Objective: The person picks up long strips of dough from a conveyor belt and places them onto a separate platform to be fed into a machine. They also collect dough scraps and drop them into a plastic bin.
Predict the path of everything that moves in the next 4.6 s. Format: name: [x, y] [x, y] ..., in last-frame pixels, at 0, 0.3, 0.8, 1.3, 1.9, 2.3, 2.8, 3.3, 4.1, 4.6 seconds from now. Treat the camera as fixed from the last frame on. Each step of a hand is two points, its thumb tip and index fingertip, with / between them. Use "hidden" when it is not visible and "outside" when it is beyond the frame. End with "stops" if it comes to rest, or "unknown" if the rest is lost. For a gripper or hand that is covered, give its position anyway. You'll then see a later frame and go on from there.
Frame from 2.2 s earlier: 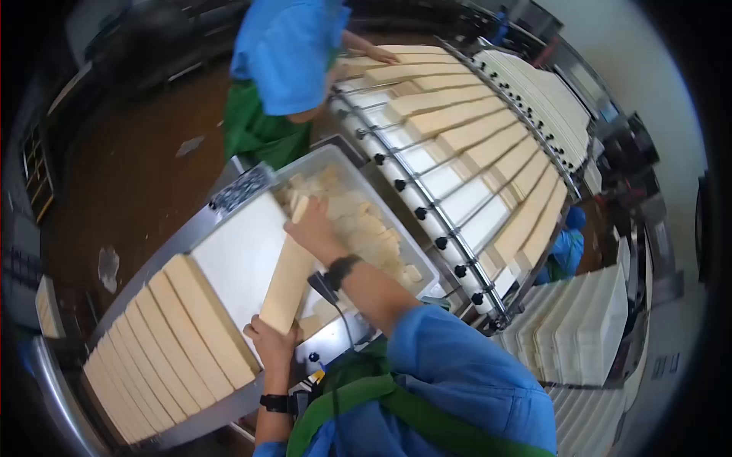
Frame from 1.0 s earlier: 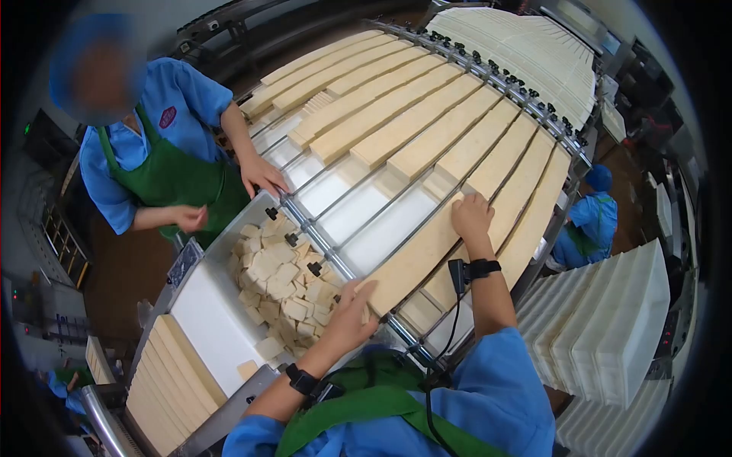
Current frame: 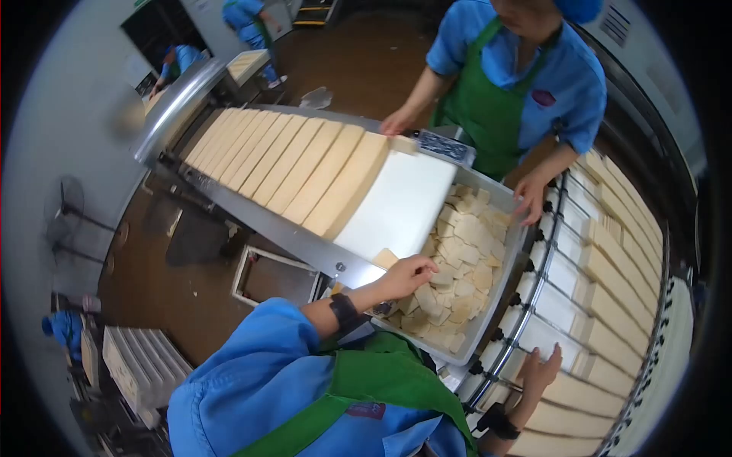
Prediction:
long dough strip: [325, 174] [325, 174] [330, 176] [336, 174] [386, 208] [498, 278] [551, 342] [565, 351] stops
long dough strip: [305, 167] [305, 167] [305, 167] [305, 167] [305, 167] [305, 167] [305, 167] [305, 167] [305, 167] [351, 184]
left hand: [429, 275]/[435, 270] [345, 241]/[348, 236] [309, 216]/[294, 205] [315, 217]/[298, 202] [346, 234]/[339, 207] [437, 275]/[456, 236] [513, 329]/[539, 309] [529, 333]/[548, 322] [344, 226]/[332, 206] [328, 229]/[307, 212]
right hand: [535, 353]/[555, 344] [474, 308]/[476, 303] [347, 209]/[349, 207] [342, 142]/[357, 127] [420, 181]/[455, 185] [549, 288]/[565, 310] [585, 350]/[580, 362] [587, 361]/[589, 369] [511, 258]/[511, 255] [364, 159]/[378, 143]

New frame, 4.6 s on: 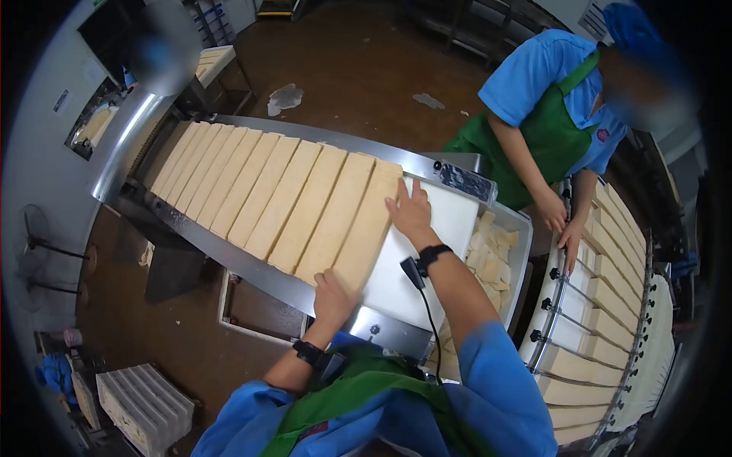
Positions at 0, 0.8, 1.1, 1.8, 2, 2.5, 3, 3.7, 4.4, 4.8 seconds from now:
long dough strip: [368, 226] [441, 272] [531, 315] [565, 331] [574, 337] [585, 346] [586, 344] [591, 349] stops
left hand: [359, 292]/[332, 274] [405, 305]/[394, 272] [491, 332]/[509, 301] [550, 333]/[569, 312] [553, 333]/[570, 323] [489, 329]/[503, 321] [452, 352]/[456, 352] [455, 353]/[457, 352] [451, 352]/[453, 350] [450, 351]/[450, 348]
right hand: [388, 202]/[403, 181] [483, 246]/[510, 251] [572, 314]/[584, 328] [586, 342]/[587, 344] [583, 340]/[592, 339] [557, 330]/[564, 321] stops

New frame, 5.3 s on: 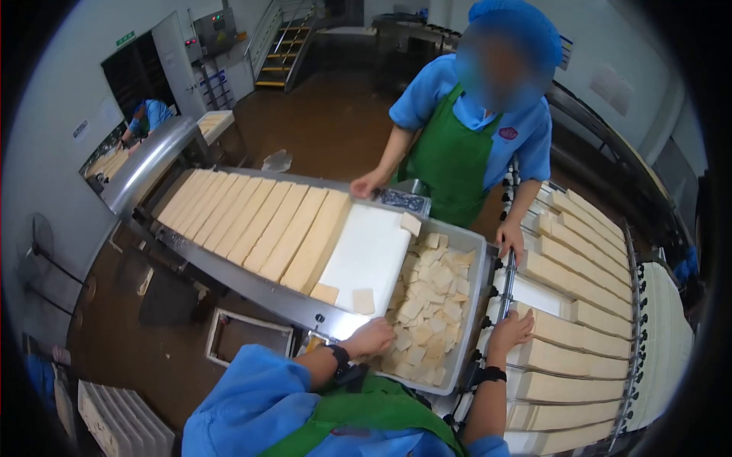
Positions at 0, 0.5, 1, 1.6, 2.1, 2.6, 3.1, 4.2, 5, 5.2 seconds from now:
long dough strip: [294, 234] [294, 234] [294, 234] [291, 228] [296, 229] [379, 254] [516, 273] [545, 298] [554, 297] [554, 297]
left hand: [390, 341]/[392, 339] [389, 341]/[390, 340] [293, 295]/[295, 290] [290, 277]/[276, 264] [293, 278]/[278, 264] [339, 290]/[332, 262] [475, 274]/[484, 241] [481, 283]/[491, 271] [339, 304]/[345, 304] [320, 298]/[324, 297]
right hand: [509, 319]/[512, 313] [508, 320]/[509, 314] [491, 312]/[494, 304] [306, 242]/[312, 226] [314, 208]/[331, 195] [410, 241]/[441, 243] [555, 276]/[560, 291] [557, 301]/[569, 307] [451, 337]/[468, 322] [455, 331]/[471, 318]

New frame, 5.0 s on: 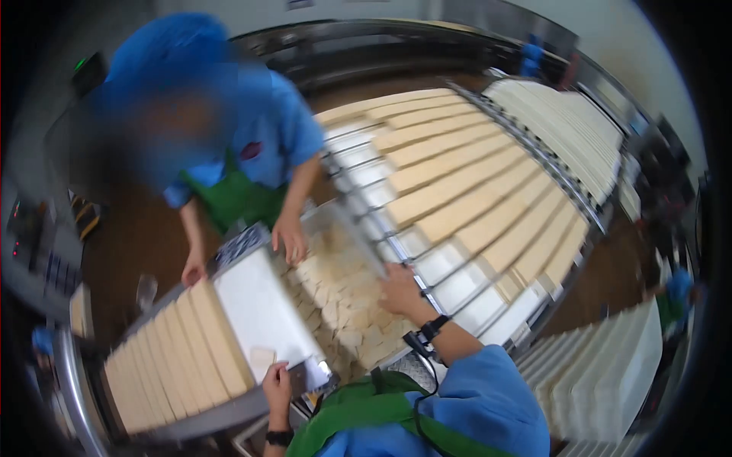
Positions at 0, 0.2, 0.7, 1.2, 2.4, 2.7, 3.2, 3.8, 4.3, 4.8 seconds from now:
long dough strip: [204, 345] [204, 345] [207, 345] [210, 340] [410, 305] [498, 333] [523, 310] stops
small dough scrap: hidden hidden hidden hidden hidden hidden [488, 343] [347, 320] hidden hidden
left hand: [281, 368]/[284, 363] [266, 376]/[268, 372] [232, 386]/[216, 388] [237, 380]/[219, 382] [363, 341]/[358, 308] [450, 379]/[472, 355] [480, 342]/[501, 333] [353, 328]/[346, 309] [336, 365]/[330, 343] [253, 370]/[254, 364]
right hand: [381, 303]/[381, 280] [379, 296]/[380, 275] [278, 355]/[273, 348] [202, 318]/[196, 297] [461, 272]/[491, 273] [523, 296]/[537, 296] [530, 287]/[547, 282] [467, 291]/[478, 266] [407, 311]/[412, 282] [387, 308]/[387, 290]

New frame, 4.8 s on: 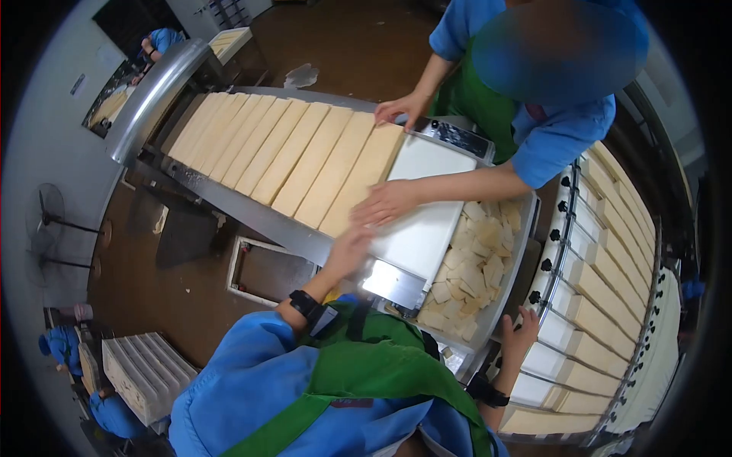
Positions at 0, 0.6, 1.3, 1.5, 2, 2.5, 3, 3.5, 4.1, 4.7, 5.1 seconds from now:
long dough strip: [335, 170] [339, 169] [352, 179] [388, 194] [492, 283] [518, 393] [529, 395] [528, 396] [531, 392] [545, 398] [545, 398]
small dough scrap: hidden hidden hidden hidden hidden [493, 394] [510, 397] [511, 397] [515, 394] [489, 304] hidden
left hand: [368, 239]/[373, 236] [326, 221]/[305, 203] [333, 227]/[315, 203] [348, 232]/[339, 202] [431, 280]/[451, 246] [484, 405]/[513, 395] [502, 406]/[525, 396] [503, 406]/[526, 396] [508, 400]/[529, 395] [482, 316]/[496, 291] [402, 277]/[405, 275]
right hand: [506, 319]/[521, 308] [364, 185]/[366, 184] [370, 137]/[393, 126] [421, 155]/[451, 152] [531, 285]/[555, 301] [557, 393]/[550, 400] [561, 399]/[560, 402] [566, 393]/[572, 396] [557, 390]/[568, 391] [511, 380]/[533, 366] [495, 341]/[507, 326]

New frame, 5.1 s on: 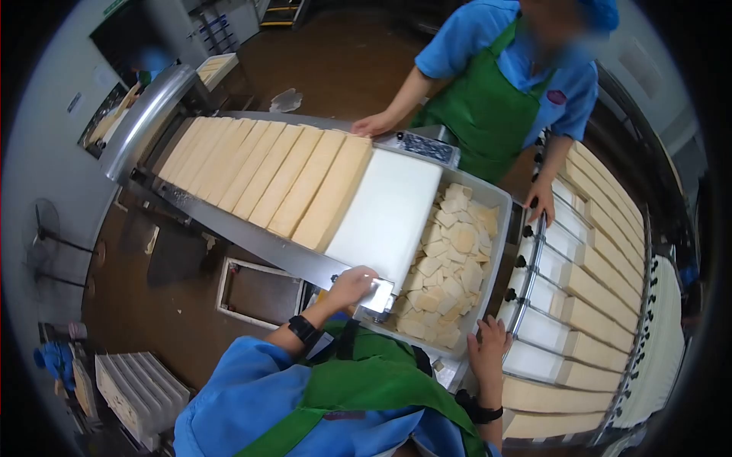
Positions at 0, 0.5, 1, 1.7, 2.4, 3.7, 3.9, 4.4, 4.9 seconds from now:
long dough strip: [307, 183] [307, 183] [308, 181] [335, 185] [506, 317] [563, 379] [559, 377] [543, 369] [543, 369]
left hand: [370, 279]/[374, 279] [290, 246]/[287, 239] [291, 234]/[281, 218] [305, 229]/[297, 209] [449, 312]/[475, 279] [407, 311]/[418, 308] [406, 310]/[414, 305] stops
right hand: [470, 339]/[481, 323] [377, 286]/[379, 273] [306, 187]/[308, 178] [360, 158]/[384, 145] [546, 328]/[557, 347] [512, 357]/[516, 352] [509, 354]/[514, 347] [467, 343]/[483, 327] [466, 344]/[482, 330]

